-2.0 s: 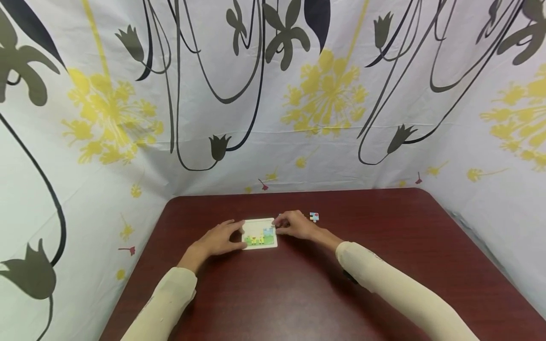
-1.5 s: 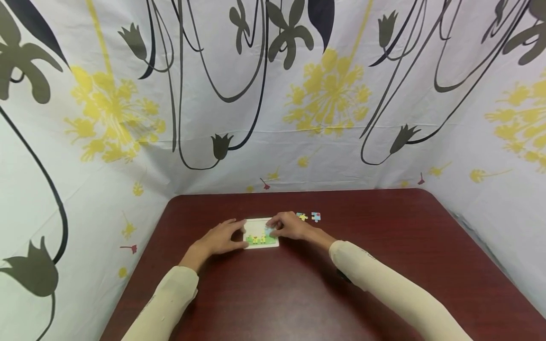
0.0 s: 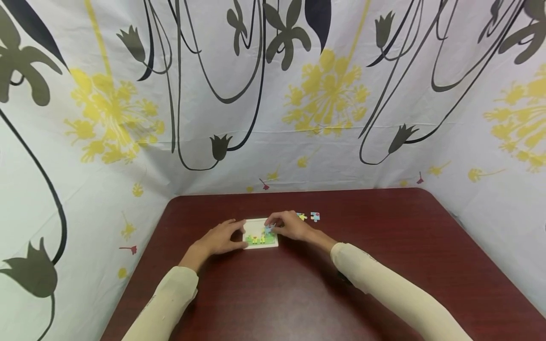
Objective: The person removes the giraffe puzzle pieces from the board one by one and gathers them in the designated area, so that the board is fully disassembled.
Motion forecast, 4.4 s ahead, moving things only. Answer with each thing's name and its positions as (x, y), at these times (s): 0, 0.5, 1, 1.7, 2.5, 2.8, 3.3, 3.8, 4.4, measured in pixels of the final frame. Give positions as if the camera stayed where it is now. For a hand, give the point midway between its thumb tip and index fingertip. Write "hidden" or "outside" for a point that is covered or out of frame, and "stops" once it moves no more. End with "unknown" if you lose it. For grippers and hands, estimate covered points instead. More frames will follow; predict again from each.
light blue puzzle piece: (268, 229) (279, 226) (295, 223) (310, 224) (314, 227) stops
right hand: (273, 228) (284, 224) (300, 220) (317, 222) (321, 224) (322, 226) (315, 224) (298, 225) (280, 230)

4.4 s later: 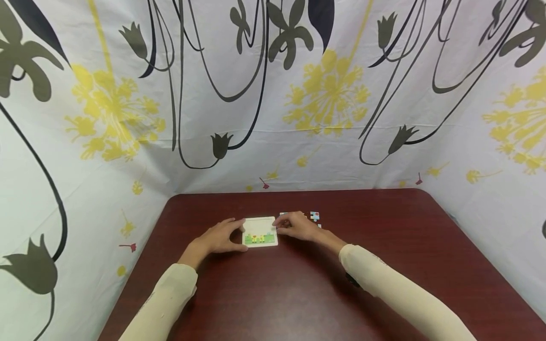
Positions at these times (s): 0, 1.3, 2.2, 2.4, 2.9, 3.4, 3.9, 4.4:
green corner puzzle piece with yellow patch: (249, 240) (249, 240) (252, 238) (252, 238) (251, 238) (254, 236) (273, 233) (287, 236)
right hand: (280, 229) (260, 236) (260, 235) (259, 235) (258, 234) (262, 233) (282, 230) (294, 234)

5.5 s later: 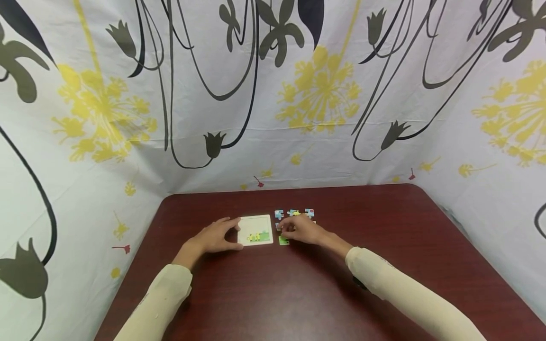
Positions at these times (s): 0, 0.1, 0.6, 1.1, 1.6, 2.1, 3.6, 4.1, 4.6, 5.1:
yellow and green giraffe body puzzle piece: (255, 237) (255, 237) (255, 237) (255, 237) (255, 236) (254, 236) (272, 232) (290, 232) (296, 235) (300, 239)
right hand: (284, 233) (282, 233) (270, 232) (263, 237) (262, 237) (263, 236) (282, 231) (300, 231) (306, 234) (308, 236)

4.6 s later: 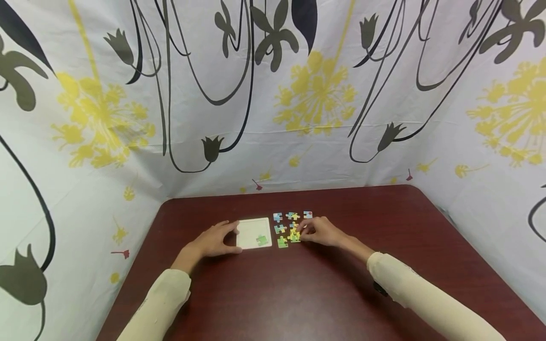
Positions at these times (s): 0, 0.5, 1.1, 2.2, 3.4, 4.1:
green and blue corner puzzle piece: (262, 240) (262, 240) (262, 240) (263, 241) (286, 237) (307, 237)
right hand: (304, 236) (306, 238) (288, 235) (264, 243) (287, 239) (310, 238)

